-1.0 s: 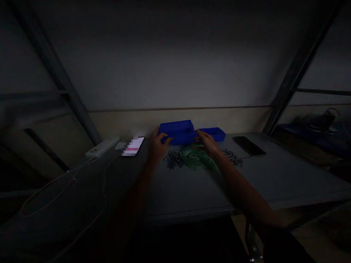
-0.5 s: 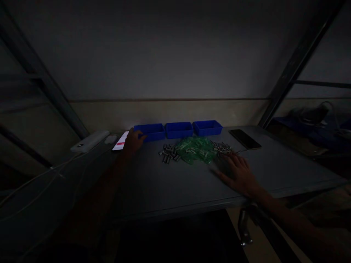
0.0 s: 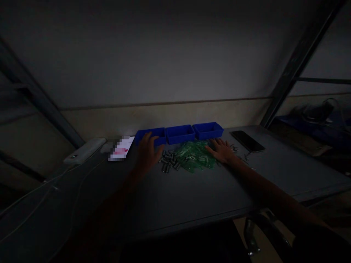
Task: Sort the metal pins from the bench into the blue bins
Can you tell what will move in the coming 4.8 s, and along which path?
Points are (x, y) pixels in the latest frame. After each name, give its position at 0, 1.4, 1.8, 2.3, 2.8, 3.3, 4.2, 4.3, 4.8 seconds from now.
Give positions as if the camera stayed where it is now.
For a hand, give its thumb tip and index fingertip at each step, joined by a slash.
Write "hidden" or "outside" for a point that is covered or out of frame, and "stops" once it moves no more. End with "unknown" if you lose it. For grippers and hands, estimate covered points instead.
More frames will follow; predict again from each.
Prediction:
pile of green plastic packets: (196, 156) (191, 167) (191, 166) (194, 168) (190, 165) (186, 166) (186, 171) (185, 171) (187, 173)
bunch of thick metal pins: (169, 161) (173, 165) hidden hidden hidden hidden (170, 167) (168, 168) (166, 176)
bunch of thin metal pins: (229, 152) (208, 140) (208, 140) (212, 152) (217, 157) (216, 155) hidden hidden hidden
left hand: (162, 146)/(159, 137) (174, 139)/(173, 135) (199, 144)/(196, 136) (192, 164)/(193, 156) (186, 173)/(188, 159) (186, 183)/(187, 164) (163, 152)/(165, 152) (161, 149)/(163, 149) (172, 145)/(172, 148)
right hand: (206, 148)/(209, 139) (189, 129)/(192, 127) (229, 139)/(229, 138) (211, 145)/(212, 144) (228, 146)/(226, 141) (219, 150)/(217, 147) (188, 146)/(187, 148) (189, 144)/(188, 143) (180, 147)/(178, 148)

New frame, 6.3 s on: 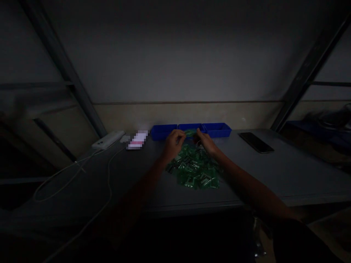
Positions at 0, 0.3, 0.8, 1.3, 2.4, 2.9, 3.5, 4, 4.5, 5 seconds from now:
small green plastic packet: (190, 134) (192, 137) (188, 135) (186, 140) (185, 138) (187, 138) (161, 129) stops
left hand: (184, 136)/(184, 138) (188, 141)/(189, 142) (185, 138)/(185, 138) (183, 133)/(185, 139) (185, 138)/(184, 131) (182, 138)/(184, 135) (167, 141)/(166, 141) (174, 150)/(172, 149) (178, 149)/(176, 146) (181, 140)/(176, 139)
right hand: (197, 128)/(192, 139) (195, 134)/(193, 136) (194, 139)/(190, 140) (191, 142)/(187, 138) (192, 141)/(186, 138) (192, 139)/(189, 133) (188, 145)/(187, 139) (187, 148)/(185, 145) (187, 149)/(184, 148) (188, 139)/(188, 139)

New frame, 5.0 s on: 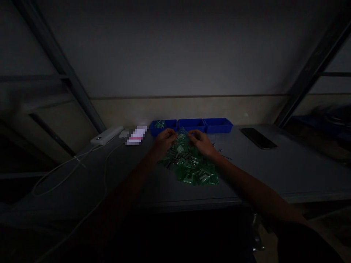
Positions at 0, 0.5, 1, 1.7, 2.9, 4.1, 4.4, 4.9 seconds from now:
small green plastic packet: (182, 141) (185, 141) (179, 140) (179, 142) (186, 144) (188, 137) (180, 139) (160, 123)
left hand: (179, 135)/(175, 135) (181, 139)/(181, 137) (174, 134)/(173, 127) (176, 135)/(176, 134) (185, 143)/(189, 144) (186, 140)/(187, 139) (178, 131)/(181, 137) (169, 123)/(168, 132)
right hand: (187, 134)/(187, 135) (188, 134)/(189, 138) (189, 145)/(181, 141) (188, 144)/(183, 145) (188, 131)/(187, 141) (189, 133)/(188, 136) (187, 144)/(179, 138) (189, 139)/(186, 134)

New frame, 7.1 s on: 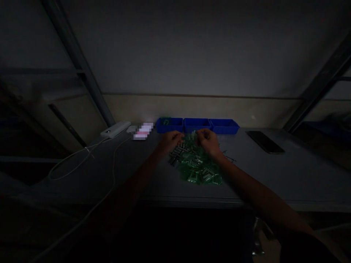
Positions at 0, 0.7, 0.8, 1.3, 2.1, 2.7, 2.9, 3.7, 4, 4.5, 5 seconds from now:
small green plastic packet: (191, 140) (186, 137) (188, 138) (188, 138) (187, 135) (188, 140) (186, 141) (168, 139) (168, 139) (167, 121) hidden
left hand: (185, 133)/(185, 138) (182, 132)/(182, 133) (182, 132)/(181, 134) (183, 134)/(183, 134) (186, 136)/(186, 134) (186, 137)/(187, 141) (184, 133)/(183, 142) (165, 120)/(165, 121) (169, 140)/(167, 135) (167, 117)/(163, 115) (169, 123)/(168, 123)
right hand: (196, 130)/(196, 135) (193, 135)/(194, 132) (192, 135)/(193, 135) (193, 135)/(193, 137) (191, 140)/(188, 141) (191, 137)/(190, 139) (191, 141)/(185, 138) (190, 142)/(187, 139) stops

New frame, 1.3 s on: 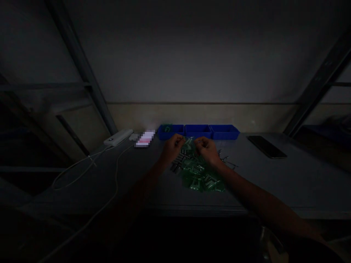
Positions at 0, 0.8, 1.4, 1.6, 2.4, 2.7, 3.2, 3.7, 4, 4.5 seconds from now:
small green plastic packet: (190, 145) (188, 142) (189, 146) (187, 147) (170, 146) (170, 146) (168, 128) hidden hidden hidden
left hand: (184, 140)/(184, 141) (187, 142)/(187, 140) (187, 143)/(189, 147) (185, 140)/(184, 148) (167, 127)/(166, 127) (171, 147)/(168, 142) (168, 124)/(165, 122) (170, 129)/(169, 130) (176, 132)/(175, 131) (192, 172)/(195, 162)
right hand: (194, 141)/(195, 143) (192, 146)/(189, 147) (193, 143)/(191, 145) (192, 147)/(186, 144) (191, 148)/(189, 145) stops

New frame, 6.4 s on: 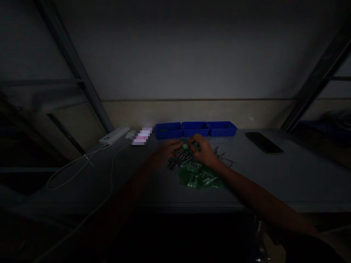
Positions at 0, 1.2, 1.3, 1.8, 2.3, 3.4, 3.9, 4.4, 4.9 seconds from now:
left hand: (184, 143)/(185, 146) (184, 147)/(184, 143) (183, 146)/(183, 141) (179, 138)/(177, 134) (180, 138)/(177, 141) (184, 147)/(184, 143) (183, 146)/(181, 140) stops

